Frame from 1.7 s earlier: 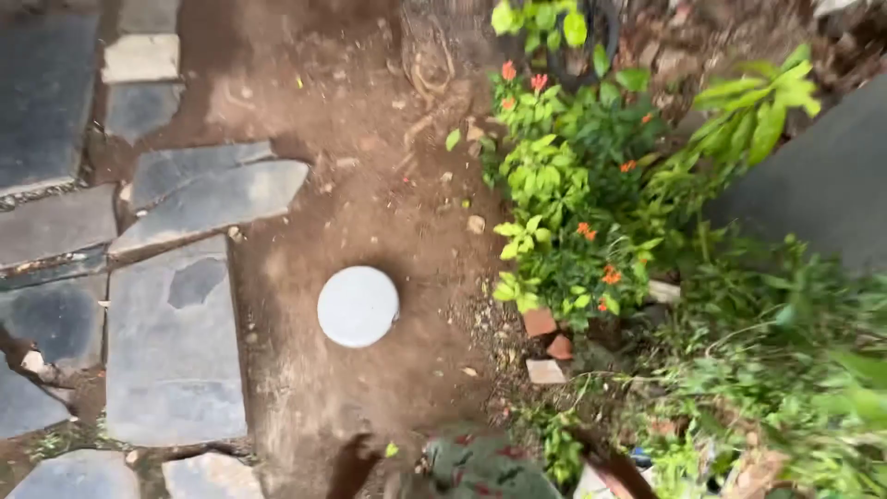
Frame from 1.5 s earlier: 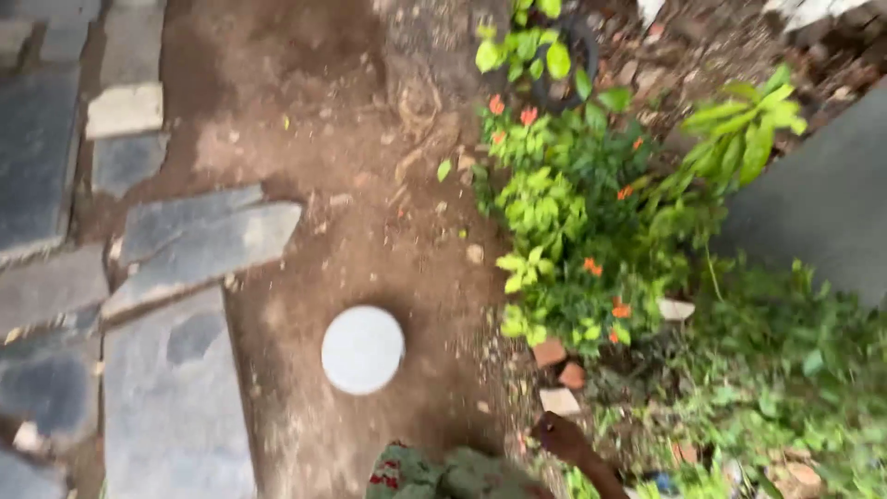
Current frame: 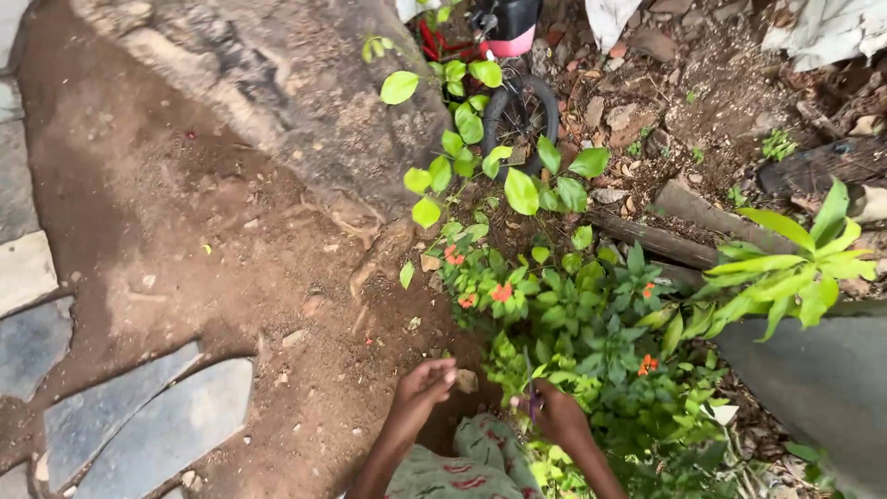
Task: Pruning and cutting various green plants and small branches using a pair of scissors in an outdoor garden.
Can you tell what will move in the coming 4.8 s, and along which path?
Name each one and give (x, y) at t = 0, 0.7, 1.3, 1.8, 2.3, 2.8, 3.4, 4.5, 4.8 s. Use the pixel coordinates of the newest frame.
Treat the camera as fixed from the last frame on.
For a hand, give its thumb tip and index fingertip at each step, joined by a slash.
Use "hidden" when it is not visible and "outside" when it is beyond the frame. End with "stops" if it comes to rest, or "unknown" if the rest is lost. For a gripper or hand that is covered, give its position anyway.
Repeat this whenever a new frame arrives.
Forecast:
purple-handled scissors: (532, 395) (560, 243) (511, 220) (505, 232) (502, 229) (507, 232) (563, 200) (510, 240) (509, 236)
small light-green leafy sprig: (518, 189) (533, 173) (512, 174) (508, 185) (509, 190) (535, 102) (549, 116) (505, 223) (503, 225)
left hand: (449, 375)/(451, 361) (513, 157)/(513, 160) (500, 216)/(498, 188) (492, 227)/(495, 200) (486, 227)/(494, 211) (490, 221)/(494, 218) (526, 136)/(541, 133) (501, 236)/(502, 233) (499, 239)/(501, 237)
right hand: (514, 400)/(535, 398) (554, 238)/(538, 254) (528, 205)/(497, 232) (511, 219)/(499, 239) (518, 212)/(491, 238) (531, 213)/(503, 240) (572, 193)/(545, 211) (516, 231)/(501, 258) (516, 224)/(500, 250)

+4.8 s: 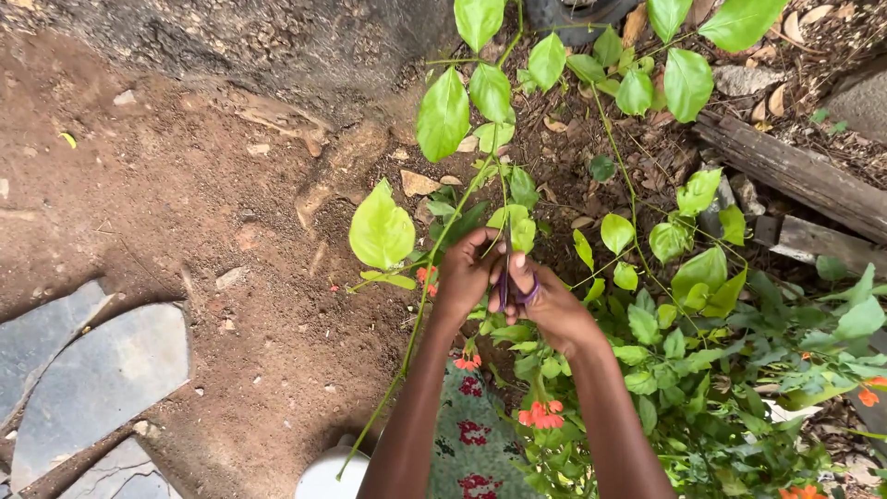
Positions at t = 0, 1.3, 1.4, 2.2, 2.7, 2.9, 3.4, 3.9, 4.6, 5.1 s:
purple-handled scissors: (507, 269) (696, 375) (699, 371) (645, 269) (645, 250) (652, 264) (634, 239) (641, 247) (641, 258) (649, 270)
small light-green leafy sprig: (509, 227) (562, 171) (562, 171) (562, 171) (562, 171) (562, 171) (562, 171) hidden hidden hidden
sprig with several small leaves: (614, 247) (614, 247) (622, 243) (673, 201) (672, 198) (675, 194) (681, 183) (675, 193) (656, 127) (692, 126)
left hand: (502, 246)/(506, 241) (610, 255)/(599, 250) (604, 269)/(589, 259) (656, 210)/(629, 225) (649, 236)/(631, 244) (644, 222)/(626, 235) (632, 216)/(621, 231) (613, 225)/(589, 239) (543, 196)/(550, 158) (653, 230)/(657, 224)
right hand: (517, 259)/(494, 282) (703, 386)/(665, 379) (706, 383)/(667, 376) (649, 272)/(617, 276) (652, 230)/(617, 247) (666, 239)/(625, 258) (647, 215)/(612, 239) (651, 242)/(614, 248) (650, 258)/(613, 266) (648, 267)/(621, 274)

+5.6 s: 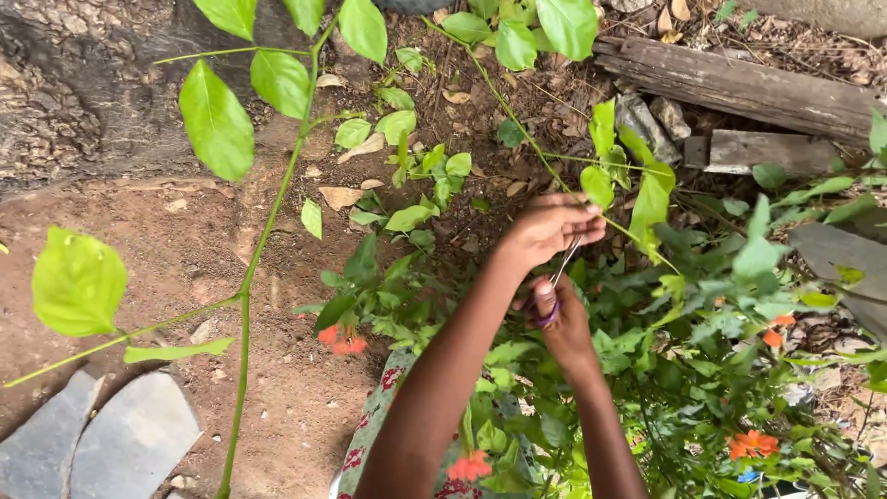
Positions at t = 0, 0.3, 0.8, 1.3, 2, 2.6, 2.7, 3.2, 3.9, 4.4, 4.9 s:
purple-handled scissors: (557, 277) (551, 274) (532, 259) (531, 258) (556, 285) (616, 202) (607, 206) (590, 252) (552, 206) (532, 181) (518, 174)
branch tip with broad green leaves: (631, 183) (623, 168) (593, 178) (581, 187) (583, 186) (564, 202) (557, 200) (541, 214) (518, 209) (508, 204) (505, 198)
left hand: (593, 211)/(594, 206) (556, 191)/(560, 168) (533, 196)/(517, 181) (529, 197)/(512, 185) (518, 191)/(510, 163) (504, 203)/(501, 174) (506, 205)/(501, 174) (518, 254)/(516, 230) (489, 267)/(503, 248) (473, 260)/(486, 238) (477, 267)/(491, 245)
right hand: (543, 283)/(533, 285) (520, 279)/(539, 270) (492, 274)/(540, 270) (498, 263)/(529, 276) (526, 282)/(546, 275) (591, 212)/(615, 196) (573, 222)/(586, 213) (556, 265)/(569, 255) (564, 196)/(561, 184) (555, 219)/(561, 199) (534, 198)/(539, 187)

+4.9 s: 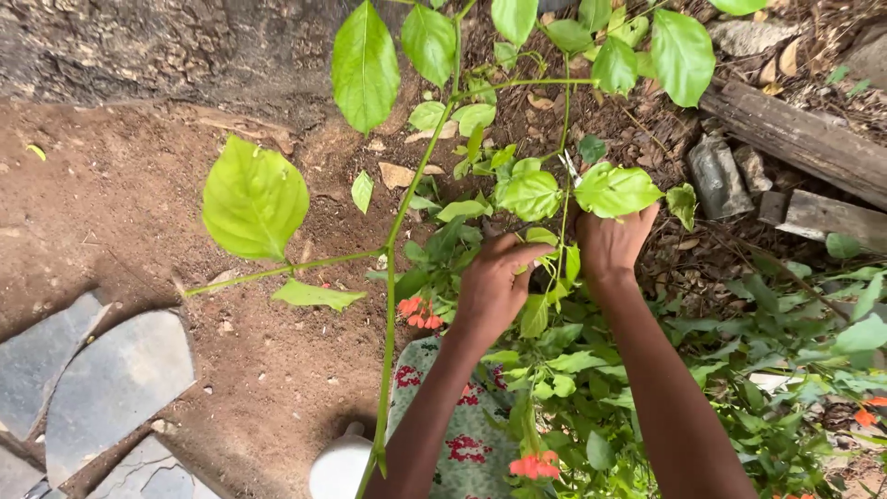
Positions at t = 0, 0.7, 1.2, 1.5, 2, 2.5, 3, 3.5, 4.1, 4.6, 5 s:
purple-handled scissors: (578, 184) (634, 259) (572, 260) (523, 270) (489, 189) (492, 178) (480, 179) (477, 229) (462, 214) (466, 225) (462, 236)
long green stem with two leaves: (389, 248) (389, 248) (389, 248) (371, 253) (385, 281) (366, 288) (364, 291) (361, 295) (368, 304) (375, 311) (381, 320)
branch tip with broad green leaves: (565, 205) (475, 130) (518, 131) stops
left hand: (529, 267)/(549, 247) (480, 189)/(436, 135) (440, 236)/(360, 167) (332, 253)/(388, 248) (352, 266)/(401, 276) (339, 267)/(384, 280) (341, 264)/(389, 280) (331, 277)/(382, 287) (325, 280)/(385, 296) (335, 291)/(392, 310) (331, 307)/(392, 318)
right hand: (589, 211)/(597, 201) (610, 256)/(632, 276) (567, 270)/(558, 286) (512, 294)/(504, 280) (498, 219)/(512, 188) (497, 198)/(521, 163) (489, 188)/(510, 177) (458, 256)/(485, 232) (469, 242)/(452, 247) (450, 252)/(459, 258) (476, 241)/(466, 274)

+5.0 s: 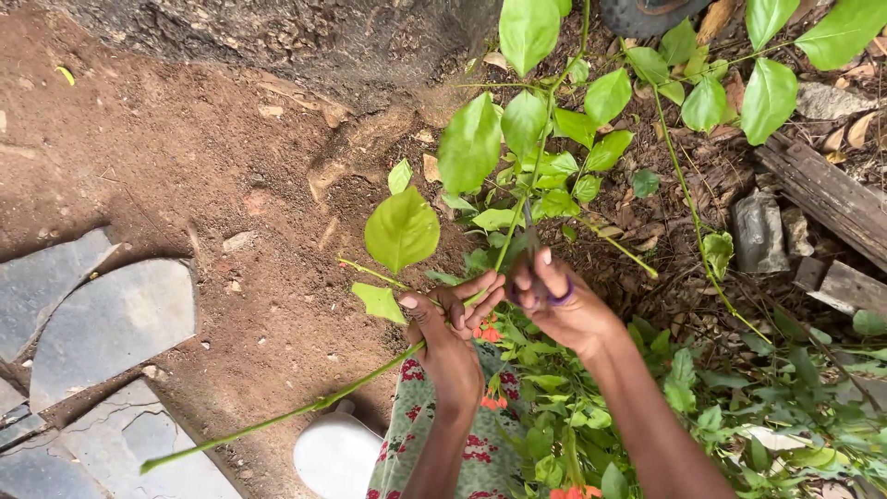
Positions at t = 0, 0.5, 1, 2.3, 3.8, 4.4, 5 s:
purple-handled scissors: (534, 249) (535, 244) (536, 244) (653, 290) (540, 176) (564, 105) (620, 332)
left hand: (403, 295)/(456, 316) (423, 299)/(466, 324) (421, 302)/(464, 329) (517, 126)/(515, 97) (477, 134)/(492, 124) (539, 125)/(540, 92) (409, 281)/(403, 255)
right hand: (552, 258)/(526, 287) (520, 259)/(527, 280) (528, 239)/(526, 266) (622, 314)/(614, 293) (530, 166)/(527, 186) (550, 114)/(576, 116) (582, 324)/(605, 341)

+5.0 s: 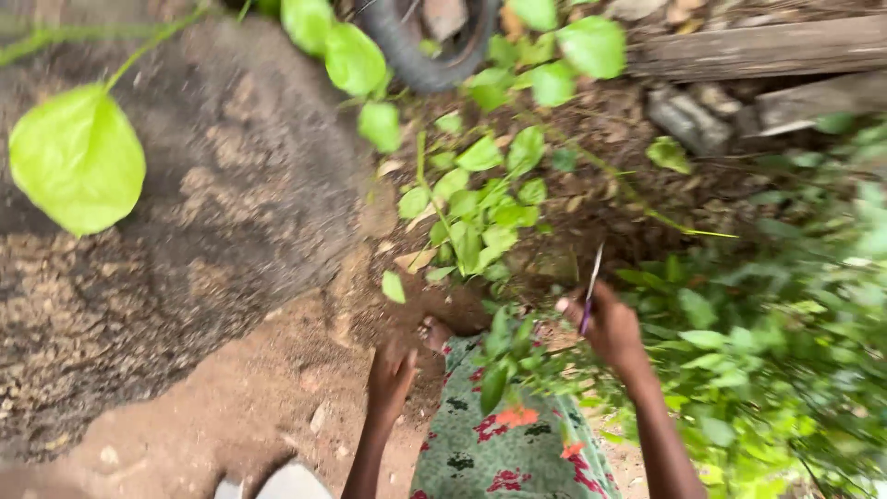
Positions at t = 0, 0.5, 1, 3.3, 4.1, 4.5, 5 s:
purple-handled scissors: (590, 291) (673, 431) (672, 432) (746, 449) (749, 444) (815, 432) (814, 392)
right hand: (558, 306)/(584, 304) (641, 424)/(668, 416) (645, 431)/(680, 438) (691, 459)/(732, 454) (714, 435)/(753, 441) (784, 422)/(798, 419) (796, 386)/(787, 379)

